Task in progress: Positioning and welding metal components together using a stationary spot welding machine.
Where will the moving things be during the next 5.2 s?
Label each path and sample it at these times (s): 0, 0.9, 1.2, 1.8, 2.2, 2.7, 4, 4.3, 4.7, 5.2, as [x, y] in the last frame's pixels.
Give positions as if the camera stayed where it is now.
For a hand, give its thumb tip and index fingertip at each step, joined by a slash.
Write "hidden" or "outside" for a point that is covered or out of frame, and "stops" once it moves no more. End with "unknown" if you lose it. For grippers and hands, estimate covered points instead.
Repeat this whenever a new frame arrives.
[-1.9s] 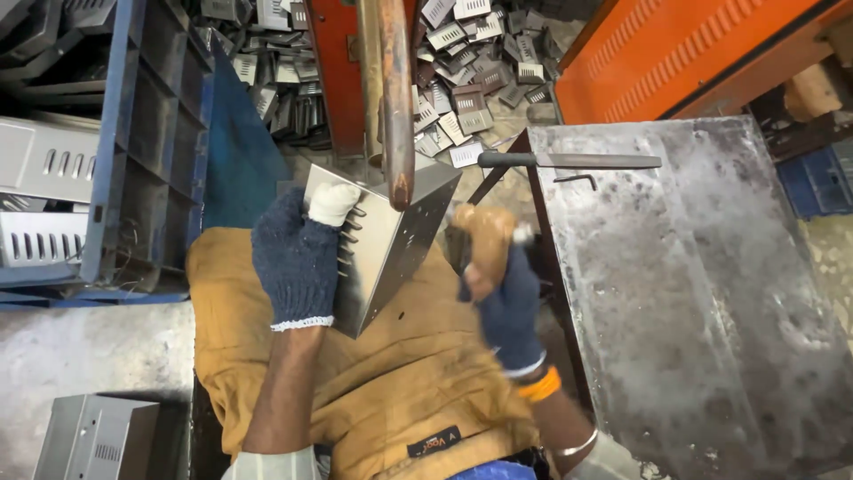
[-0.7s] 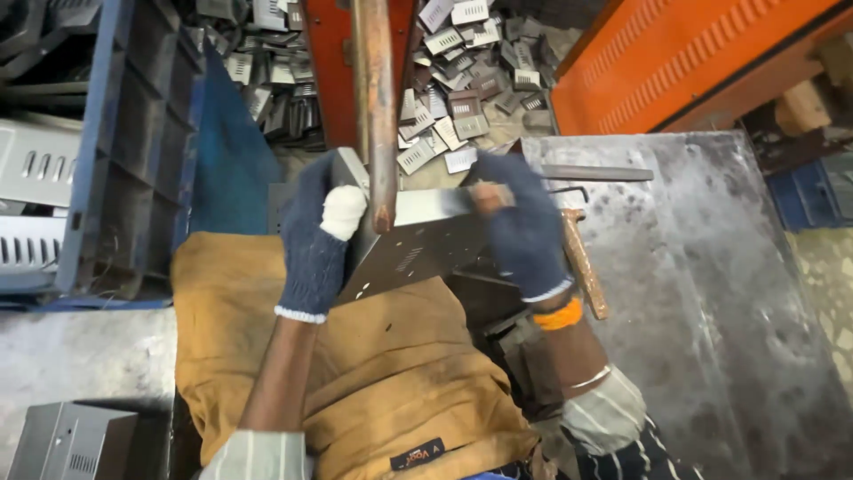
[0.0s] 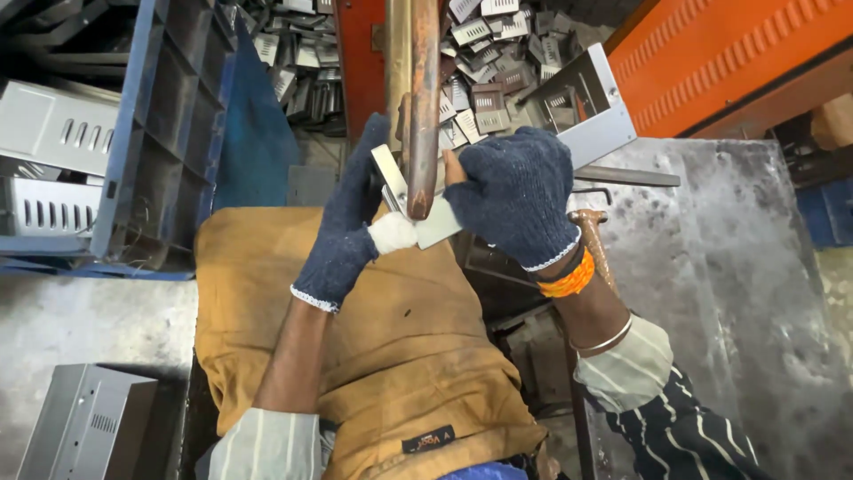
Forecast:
grey sheet metal casing: [513, 144] [511, 152] [495, 206] [287, 228] [294, 152] [303, 142] [456, 304] [664, 262] [705, 265] [618, 289]
grey sheet metal casing: [91, 423] [91, 423] [91, 423] [91, 423] [91, 423] [91, 423] [91, 423] [91, 423] [91, 423] outside
left hand: [418, 233]/[380, 124] [364, 157]/[386, 113] [348, 195]/[340, 154] [366, 201]/[349, 195] [382, 163]/[352, 154] [397, 159]/[358, 156] [532, 320]/[498, 327] [625, 391]/[659, 337] [490, 328]/[504, 292] [166, 423]/[112, 428]
right hand: [447, 163]/[475, 185] [444, 171]/[470, 185] [440, 212]/[461, 226] [466, 229]/[469, 179] [412, 225]/[443, 137] [432, 229]/[442, 152] [573, 247]/[544, 262] [778, 290]/[749, 298] [623, 264]/[659, 241] [255, 380]/[240, 362]

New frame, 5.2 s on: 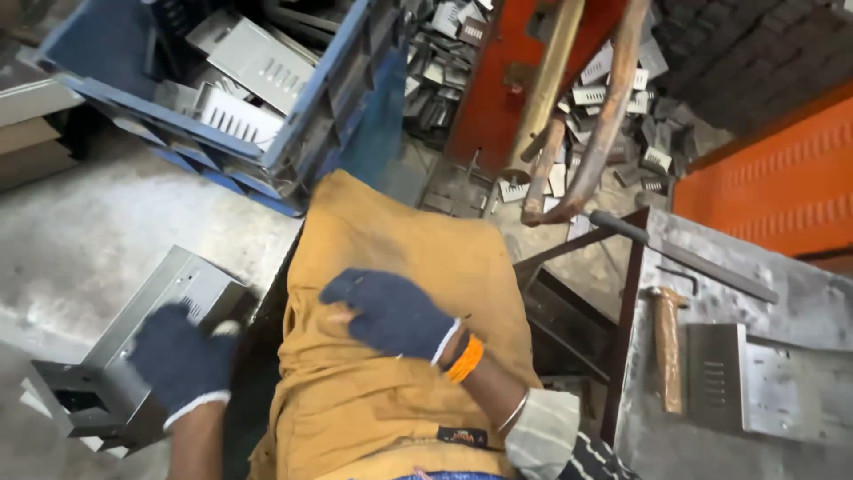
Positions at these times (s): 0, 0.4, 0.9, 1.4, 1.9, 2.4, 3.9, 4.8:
grey sheet metal casing: [144, 344] [140, 344] [404, 154] [411, 199] [464, 114] outside [668, 205] [652, 156]
small louvered metal panel: [240, 120] [240, 120] [240, 120] [261, 132] [205, 85] [431, 281] [528, 224] [524, 147]
left hand: [236, 323]/[197, 307] [173, 347]/[135, 307] [212, 100]/[201, 70] [251, 130]/[259, 109] [175, 82]/[185, 73] [419, 243]/[468, 271] [549, 267]/[504, 182] [525, 172]/[527, 149]
right hand: [338, 317]/[331, 295] [260, 355]/[225, 308] [422, 249]/[458, 228] [426, 270]/[463, 275] [454, 247]/[490, 222] [813, 303]/[798, 262] [624, 273]/[644, 245] [636, 205]/[638, 186]

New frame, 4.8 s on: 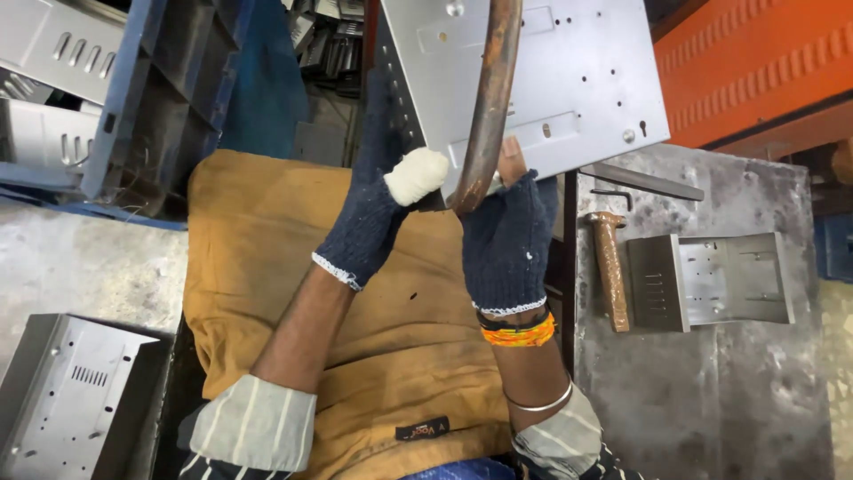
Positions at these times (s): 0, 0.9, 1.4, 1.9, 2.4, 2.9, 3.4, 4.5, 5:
grey sheet metal casing: [520, 87] [539, 94] [510, 148] [522, 131] [534, 114] [546, 110] [529, 111] [550, 115] [555, 87]
small louvered metal panel: [399, 100] [402, 110] [414, 245] [480, 242] [489, 232] [499, 235] [482, 226] [496, 238] hidden
left hand: [406, 129]/[409, 99] [432, 171]/[394, 84] [278, 160]/[291, 110] [412, 216]/[430, 157] [416, 205]/[434, 158] [419, 191]/[434, 151] [415, 187]/[429, 149] [415, 201]/[431, 181] [442, 214]/[447, 175]
right hand: [514, 150]/[514, 125] [509, 178]/[521, 143] [545, 230]/[530, 181] [598, 164]/[569, 141] [591, 155]/[565, 131] [601, 146]/[580, 115] [595, 141]/[568, 109] [599, 157]/[588, 112] [612, 121]/[586, 91]

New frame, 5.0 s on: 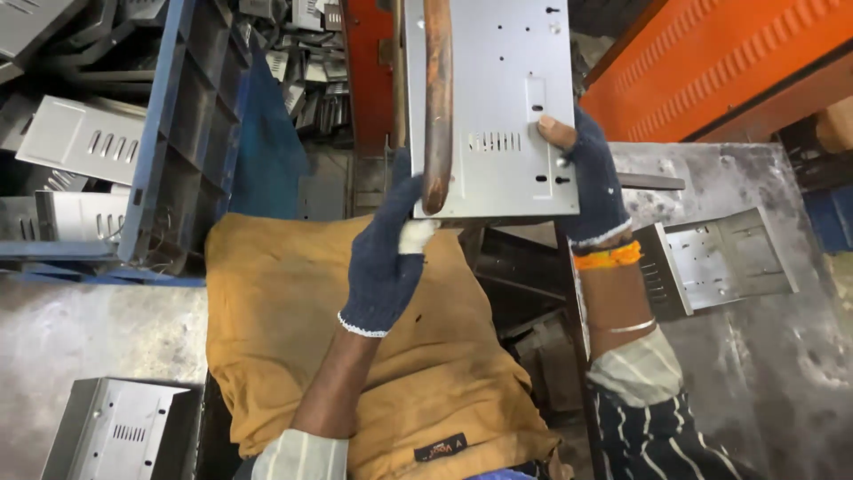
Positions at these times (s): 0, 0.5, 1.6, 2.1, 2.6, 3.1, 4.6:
hammer with brown handle: [606, 274] [606, 274] [606, 274] [606, 274] [595, 242] [502, 275] [603, 271]
grey sheet metal casing: [493, 107] [460, 106] [393, 116] [473, 153] [416, 243] [420, 251] [515, 164]
small louvered metal panel: hidden hidden hidden [453, 249] [385, 258] [393, 256] hidden
left hand: [417, 226]/[416, 191] [421, 256]/[413, 196] [322, 241]/[312, 204] [416, 231]/[390, 196] [389, 207]/[356, 193] [390, 198]/[375, 202] [424, 228]/[396, 133]
right hand: [546, 126]/[525, 107] [522, 115]/[508, 101] [458, 145]/[447, 119] [530, 177]/[515, 169] [589, 255]/[601, 251] [465, 294]/[483, 263] [475, 154]/[506, 189]

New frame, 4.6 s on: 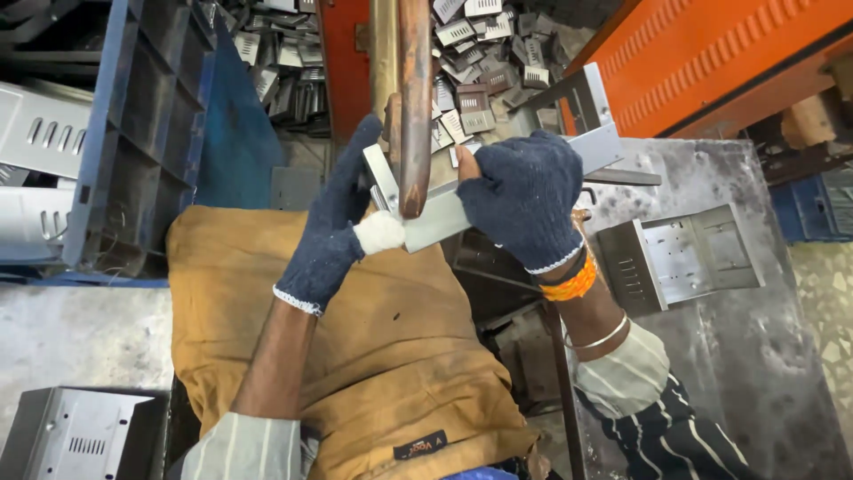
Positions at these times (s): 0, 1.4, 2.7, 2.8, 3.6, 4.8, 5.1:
grey sheet metal casing: [500, 160] [366, 370] [296, 167] [292, 168] [288, 169] [678, 243] [661, 286]
grey sheet metal casing: [87, 436] [87, 436] [87, 436] [87, 436] [87, 436] outside outside
left hand: [402, 230]/[370, 125] [279, 291]/[315, 272] [384, 159]/[354, 157] [386, 167]/[356, 162] [400, 168]/[353, 155] [166, 362]/[145, 357] outside
right hand: [456, 150]/[490, 188] [475, 256]/[491, 291] [411, 234]/[432, 151] [407, 237]/[431, 153] [425, 204]/[422, 168] [701, 278]/[712, 293] [467, 276]/[471, 264]

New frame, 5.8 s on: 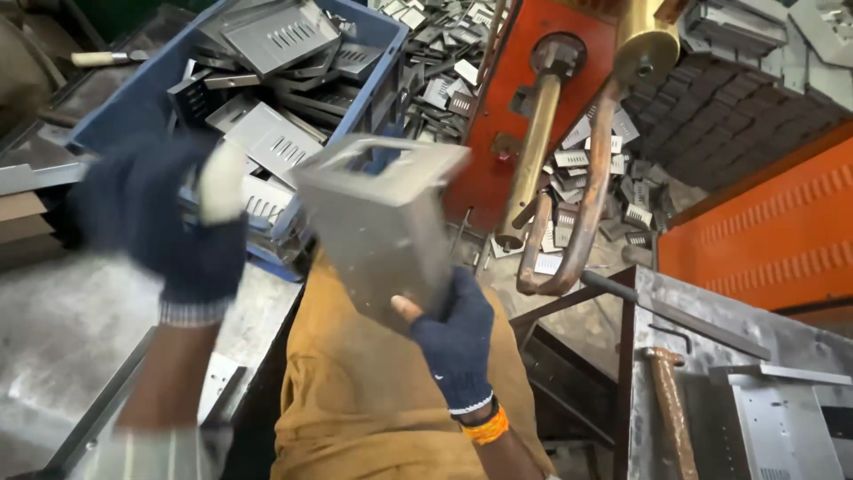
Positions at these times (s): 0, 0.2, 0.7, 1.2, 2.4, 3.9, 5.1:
grey sheet metal casing: [380, 220] [427, 219] [430, 216] outside [646, 294] [687, 284] [737, 278]
small louvered metal panel: [276, 140] [273, 142] [284, 127] [334, 229] [484, 285] [549, 346] [607, 343]
left hand: [250, 184]/[229, 165] [284, 157]/[303, 125] [268, 152]/[265, 136] [301, 166]/[350, 185] [519, 313]/[488, 258] [520, 290]/[531, 243] [589, 351]/[582, 273]
right hand: [392, 306]/[427, 262] [421, 290]/[453, 286] [423, 288]/[453, 283] [787, 331]/[773, 290] [606, 352]/[611, 317] [667, 323]/[649, 288] [708, 292]/[685, 256]

